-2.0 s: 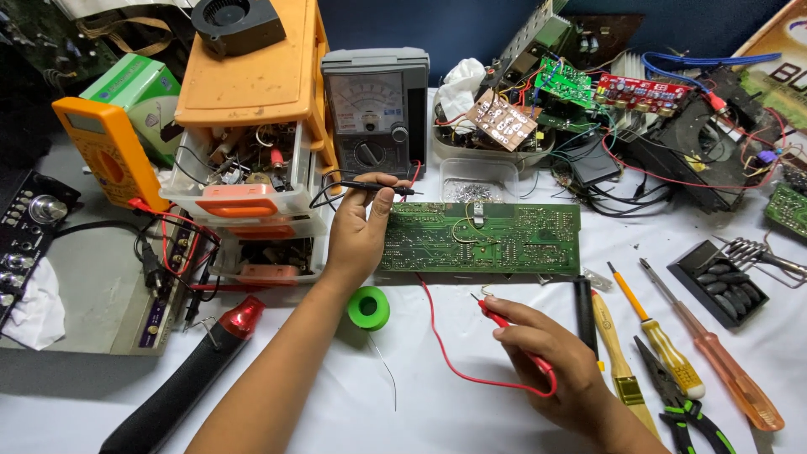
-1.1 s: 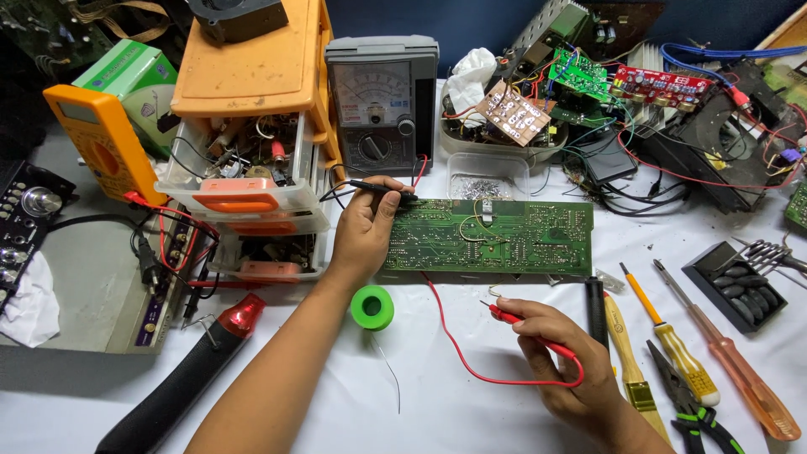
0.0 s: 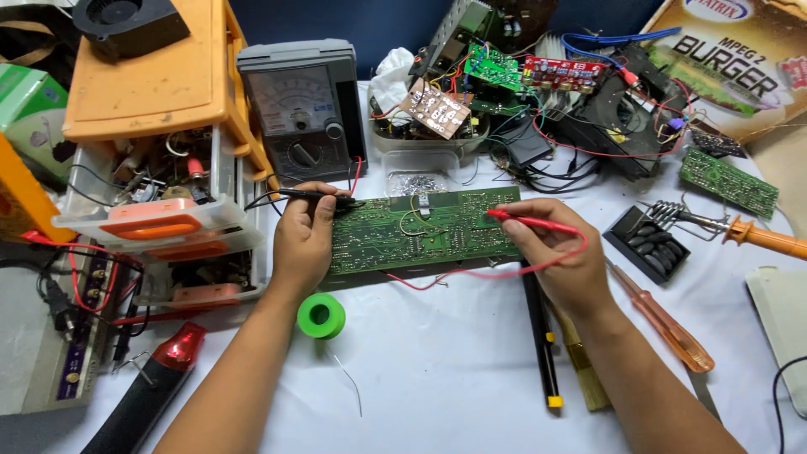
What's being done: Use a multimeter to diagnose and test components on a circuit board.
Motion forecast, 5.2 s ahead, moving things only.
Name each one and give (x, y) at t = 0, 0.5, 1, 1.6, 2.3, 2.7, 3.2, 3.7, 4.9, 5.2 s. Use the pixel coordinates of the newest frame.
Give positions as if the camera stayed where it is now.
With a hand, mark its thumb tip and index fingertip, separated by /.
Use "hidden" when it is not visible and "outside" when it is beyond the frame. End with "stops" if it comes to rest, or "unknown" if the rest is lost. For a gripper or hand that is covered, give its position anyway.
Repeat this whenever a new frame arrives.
right hand: (508, 223)/(510, 207) (507, 224)/(508, 216) (517, 224)/(516, 217) (521, 222)/(524, 217) (500, 235)/(503, 228) stops

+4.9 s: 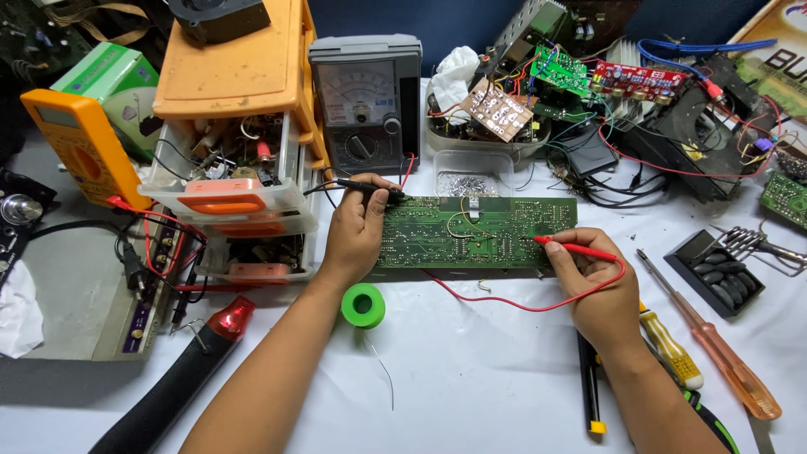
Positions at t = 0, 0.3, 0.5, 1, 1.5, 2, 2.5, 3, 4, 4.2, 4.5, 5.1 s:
red multimeter probe: (570, 247) (570, 247) (571, 247) (572, 246) (591, 242) (601, 239) (601, 239) (598, 241) (599, 246) (597, 247) stops
right hand: (551, 248)/(554, 240) (552, 248)/(555, 241) (552, 248)/(555, 240) (552, 248)/(554, 240) (570, 238)/(574, 233) (581, 236)/(583, 230) (579, 239)/(582, 234) (581, 239)/(583, 233) (576, 248)/(578, 242) stops

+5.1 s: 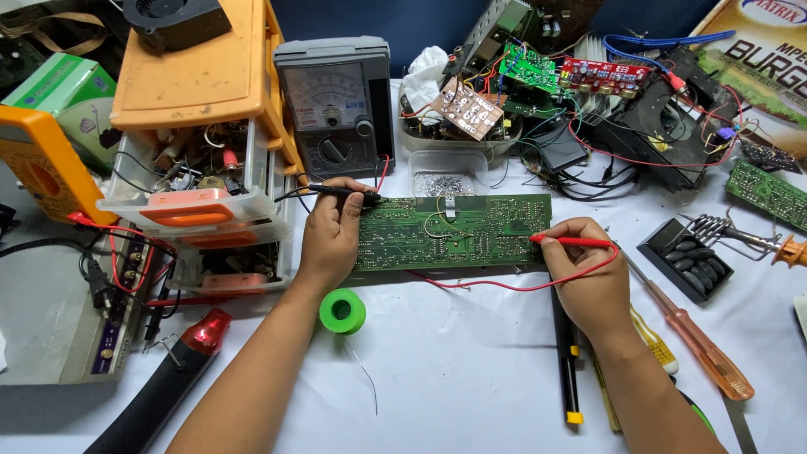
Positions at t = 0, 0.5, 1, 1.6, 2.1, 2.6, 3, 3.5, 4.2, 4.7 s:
red multimeter probe: (566, 240) (566, 240) (566, 241) (548, 247) stops
right hand: (548, 244)/(548, 237) (548, 245)/(549, 237) (548, 245)/(548, 239) (524, 250)/(525, 243) stops

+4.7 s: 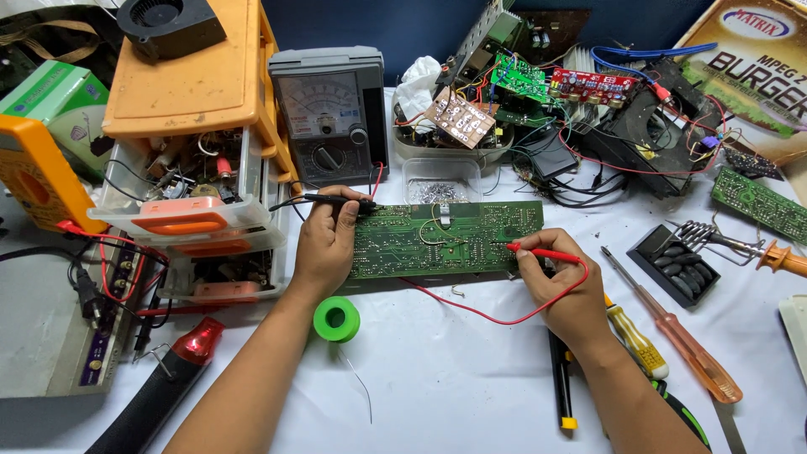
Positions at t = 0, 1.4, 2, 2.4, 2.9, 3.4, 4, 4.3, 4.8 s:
red multimeter probe: (542, 252) (548, 251) (547, 251) (545, 252) (527, 262) stops
right hand: (522, 256)/(521, 249) (528, 255)/(527, 248) (526, 254)/(525, 247) (525, 254)/(524, 249) (505, 262)/(505, 260) stops

